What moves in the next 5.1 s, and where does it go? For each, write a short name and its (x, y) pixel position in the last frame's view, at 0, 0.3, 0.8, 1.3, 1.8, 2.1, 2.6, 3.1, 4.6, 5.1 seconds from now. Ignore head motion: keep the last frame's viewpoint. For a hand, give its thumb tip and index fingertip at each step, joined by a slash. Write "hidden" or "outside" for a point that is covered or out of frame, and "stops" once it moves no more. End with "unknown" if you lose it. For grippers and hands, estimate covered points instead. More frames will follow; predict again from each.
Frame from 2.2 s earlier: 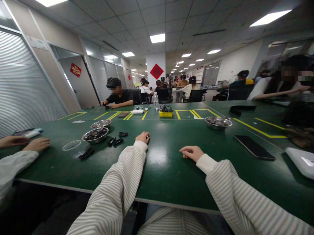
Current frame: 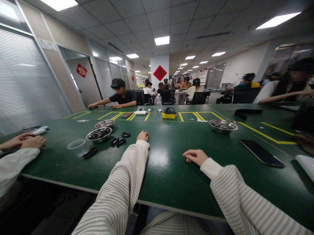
small orange-red connector: hidden hidden hidden hidden hidden (177, 151) (186, 157) (185, 158) (185, 153) (186, 153)
small dark red and silver connector: hidden hidden hidden hidden hidden (145, 137) (151, 139) (157, 141) (181, 153) (180, 152)
left hand: (148, 136)/(149, 136) (147, 136)/(147, 134) (148, 136)/(148, 134) (148, 135)/(147, 134) (154, 138)/(154, 138) (177, 156)/(178, 152) (146, 137)/(146, 134) (159, 144)/(154, 143) (181, 156)/(182, 153) (178, 156)/(181, 152)

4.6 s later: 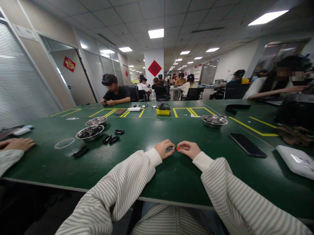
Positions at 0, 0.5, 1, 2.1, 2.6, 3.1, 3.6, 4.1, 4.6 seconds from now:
small orange-red connector: (178, 148) (179, 148) (179, 146) (178, 147) (177, 148) hidden hidden hidden (181, 156)
small dark red and silver connector: (173, 148) (172, 147) (175, 145) (175, 147) (175, 148) hidden hidden hidden (138, 133)
left hand: (174, 151)/(175, 148) (171, 151)/(174, 147) (176, 149)/(176, 146) (177, 150)/(176, 146) (176, 152)/(178, 145) (157, 137)/(158, 135) (139, 133)/(140, 129) (144, 134)/(145, 134) (184, 162)/(184, 158)

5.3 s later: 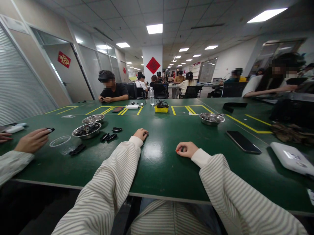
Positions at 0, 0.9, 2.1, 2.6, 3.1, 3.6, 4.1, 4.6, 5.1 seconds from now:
small orange-red connector: (178, 151) (176, 152) (175, 148) (171, 146) (168, 145) (170, 148) (175, 144) (174, 144) (173, 145)
small dark red and silver connector: (147, 134) (173, 150) (172, 148) (156, 140) (145, 134) (167, 146) (170, 144) stops
left hand: (147, 135)/(148, 133) (172, 153)/(173, 150) (173, 151)/(172, 148) (173, 152)/(175, 148) (146, 136)/(148, 134) (167, 148)/(169, 145) (170, 149)/(172, 145) stops
right hand: (178, 153)/(177, 152) (178, 151)/(174, 150) (176, 150)/(174, 148) (175, 151)/(174, 150) (177, 149)/(174, 147) (169, 148)/(169, 148) (174, 147)/(175, 145) stops

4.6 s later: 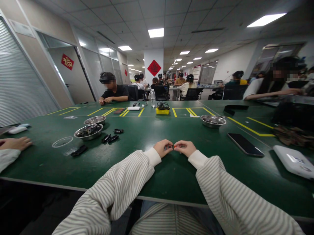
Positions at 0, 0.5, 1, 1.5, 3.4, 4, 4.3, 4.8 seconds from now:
small orange-red connector: (175, 146) (174, 147) hidden hidden (178, 152) (179, 150) (176, 146) (176, 146)
left hand: (172, 150)/(173, 147) (173, 150)/(173, 147) (173, 150)/(175, 146) (140, 132)/(141, 132) (150, 133)/(150, 130) (172, 153)/(173, 149) (173, 149)/(174, 145) (173, 149)/(174, 145)
right hand: (174, 149)/(174, 147) (175, 149)/(174, 147) (174, 149)/(174, 148) (175, 150)/(172, 150) (178, 156)/(177, 154) (178, 151)/(178, 149) (176, 149)/(175, 146) (176, 149)/(175, 146)

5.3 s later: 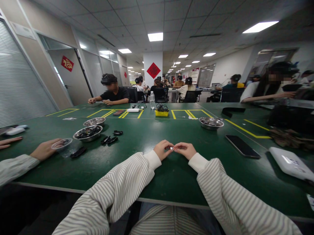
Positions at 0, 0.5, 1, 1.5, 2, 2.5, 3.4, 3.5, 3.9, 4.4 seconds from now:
small orange-red connector: (175, 148) hidden hidden hidden (172, 152) (175, 156) (175, 156) (174, 155) (175, 153) (174, 151)
small dark red and silver connector: (172, 148) hidden hidden hidden (135, 134) (145, 139) (168, 152) (168, 151) (170, 152) (171, 151)
left hand: (173, 150)/(174, 148) (166, 145)/(168, 144) (138, 134)/(139, 132) (140, 135)/(140, 134) (171, 154)/(174, 153) (141, 137)/(141, 131) (168, 155)/(172, 150) (168, 155)/(171, 150) (170, 155)/(171, 152) (172, 153)/(172, 150)

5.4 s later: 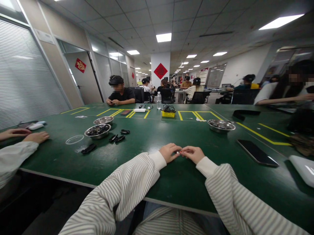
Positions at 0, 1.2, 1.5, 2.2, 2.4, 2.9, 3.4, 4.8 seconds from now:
small dark red and silver connector: (178, 153) (147, 136) (143, 133) (158, 142) (163, 145) (177, 154) (179, 154) hidden
left hand: (180, 154)/(182, 151) (147, 133)/(148, 131) (160, 139)/(162, 138) (147, 134)/(147, 130) (147, 135)/(148, 135) (177, 158)/(179, 153) (179, 157)/(178, 154) (178, 154)/(181, 153)

